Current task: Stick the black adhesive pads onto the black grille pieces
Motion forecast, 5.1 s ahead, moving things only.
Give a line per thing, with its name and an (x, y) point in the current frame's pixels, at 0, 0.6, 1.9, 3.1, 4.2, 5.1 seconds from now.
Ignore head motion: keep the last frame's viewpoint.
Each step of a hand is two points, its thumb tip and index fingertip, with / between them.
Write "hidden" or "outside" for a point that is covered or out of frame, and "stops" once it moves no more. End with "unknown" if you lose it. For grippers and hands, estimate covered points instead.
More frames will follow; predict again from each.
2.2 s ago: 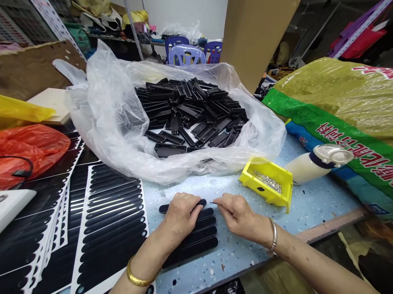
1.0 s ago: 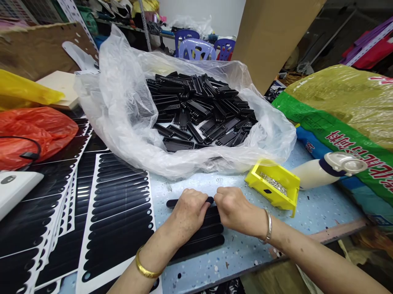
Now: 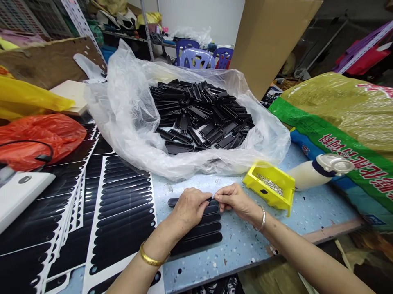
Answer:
left hand: (207, 201)/(212, 202) (206, 201)/(212, 204) (205, 201)/(208, 204) (206, 202)/(215, 202) (207, 203)/(214, 204) (162, 208)/(170, 192)
right hand: (215, 197)/(215, 203) (211, 197)/(215, 205) (216, 203)/(212, 205) (213, 199)/(217, 208) (226, 201)/(224, 203) (209, 199)/(211, 204)

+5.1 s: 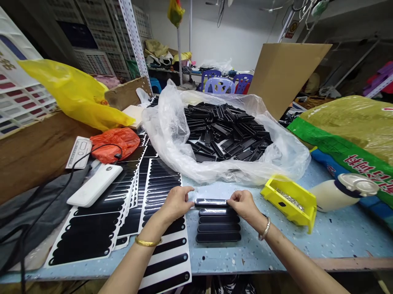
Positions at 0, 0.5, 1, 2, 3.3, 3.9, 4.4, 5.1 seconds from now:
black adhesive pad: (211, 202) (210, 200) (208, 199) (215, 196) (213, 196) (198, 192) (206, 193) (198, 186)
black grille piece: (211, 205) (210, 202) (212, 200) (215, 199) (212, 199) (214, 196) (217, 196) (216, 200)
left hand: (191, 201)/(198, 190) (195, 205)/(199, 204) (198, 204)/(199, 205) (199, 192)/(199, 199) (201, 201)/(196, 209) (185, 198)/(184, 198) (196, 193)/(192, 194) (187, 189)/(185, 189)
right hand: (229, 200)/(231, 204) (224, 197)/(227, 203) (218, 201)/(222, 210) (235, 194)/(241, 200) (228, 191)/(224, 183) (252, 174)/(247, 171) (233, 199)/(226, 198) (254, 189)/(250, 192)

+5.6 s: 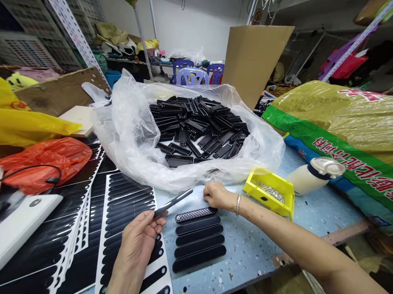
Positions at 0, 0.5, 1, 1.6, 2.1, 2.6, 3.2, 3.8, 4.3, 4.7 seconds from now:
black adhesive pad: (173, 202) (172, 201) (172, 202) (177, 205) (190, 212) (190, 211) (174, 218) (210, 202) (191, 213) (187, 213)
black grille piece: (196, 214) (196, 214) (196, 214) (195, 216) (196, 217) (197, 217) (179, 226) (194, 218) (190, 217) (188, 217)
left hand: (156, 211)/(154, 213) (157, 213)/(155, 214) (157, 213)/(154, 215) (163, 213)/(159, 215) (172, 214)/(175, 214) (171, 213)/(175, 213) (163, 216)/(164, 222) (172, 223)/(176, 210) (179, 221)/(182, 212) (178, 221)/(181, 213)
right hand: (207, 198)/(205, 202) (217, 209)/(217, 211) (213, 210)/(216, 207) (215, 213)/(215, 210) (213, 214)/(215, 212) (214, 214)/(215, 213) (186, 219)/(185, 216) (213, 207)/(211, 206) (198, 213)/(199, 215) (196, 214)/(197, 217)

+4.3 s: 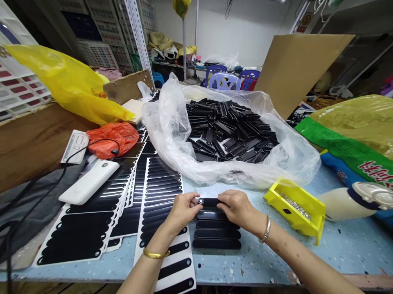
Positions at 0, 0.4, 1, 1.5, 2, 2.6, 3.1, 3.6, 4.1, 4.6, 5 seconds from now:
left hand: (201, 206)/(204, 199) (201, 205)/(204, 200) (201, 204)/(203, 200) (202, 204)/(204, 200) (203, 198)/(203, 201) (202, 195)/(203, 200) (203, 197)/(202, 203) stops
right hand: (219, 203)/(219, 206) (216, 204)/(216, 207) (215, 205)/(216, 208) (214, 205)/(217, 208) (214, 205)/(218, 207) (214, 205)/(218, 207) (214, 205)/(212, 202) (214, 205)/(211, 200) (215, 206)/(212, 200) (234, 190)/(233, 185) (240, 197)/(240, 209)

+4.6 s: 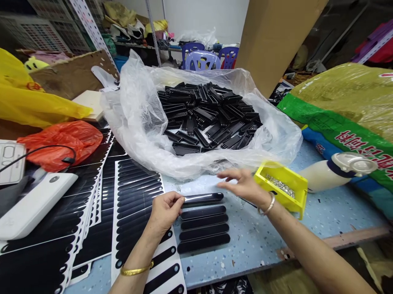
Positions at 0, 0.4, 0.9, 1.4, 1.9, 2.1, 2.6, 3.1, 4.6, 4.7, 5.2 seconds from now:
black grille piece: (202, 200) (203, 201) (202, 203) (206, 202) (206, 201) (205, 203) (206, 205) (205, 209) (203, 208) (204, 209) (205, 214)
set of black grille pieces: (204, 229) (204, 229) (204, 229) (204, 229) (204, 229) (204, 229) (208, 225) (207, 223) (200, 187) (200, 188) (199, 185)
left hand: (186, 197)/(185, 202) (186, 198)/(185, 201) (186, 199)/(185, 203) (211, 191)/(201, 191) (199, 192)/(192, 184) (189, 191)/(187, 185) (187, 202)/(186, 187) (205, 225)/(200, 197) (186, 171)/(185, 187) (188, 173)/(185, 187) (185, 178)/(176, 193)
right hand: (218, 184)/(217, 177) (225, 190)/(226, 203) (220, 193)/(218, 194) (214, 192)/(216, 198) (214, 193)/(218, 198) (217, 191)/(218, 195) (220, 241)/(219, 225) (217, 196)/(214, 194) (217, 177)/(219, 190) (213, 178)/(219, 191) (214, 180)/(215, 174)

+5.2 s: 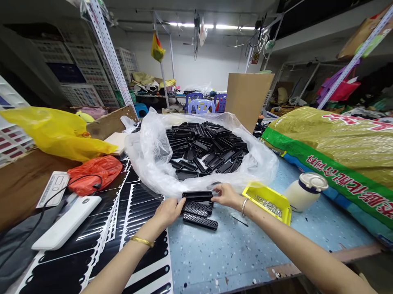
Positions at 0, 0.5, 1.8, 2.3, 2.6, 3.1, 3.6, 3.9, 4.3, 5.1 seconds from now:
black grille piece: (200, 221) (200, 221) (200, 221) (200, 221) (201, 248) (203, 240) (204, 252) stops
set of black grille pieces: (198, 204) (197, 208) (201, 228) (201, 228) (201, 225) (202, 223) (203, 234) stops
left hand: (186, 198)/(178, 210) (187, 206)/(186, 204) (184, 224)/(184, 215) (178, 255)/(180, 229) (182, 251)/(189, 230) (179, 208)/(179, 199) (183, 219)/(189, 216) (179, 219)/(185, 213) (181, 218)/(189, 216) (179, 235)/(179, 220)
right hand: (211, 200)/(211, 195) (211, 204)/(218, 204) (221, 214)/(220, 219) (217, 272)/(221, 235) (215, 251)/(214, 231) (228, 207)/(222, 210) (220, 208)/(213, 214) (227, 206)/(219, 210) (223, 214)/(215, 215) (228, 228)/(219, 218)

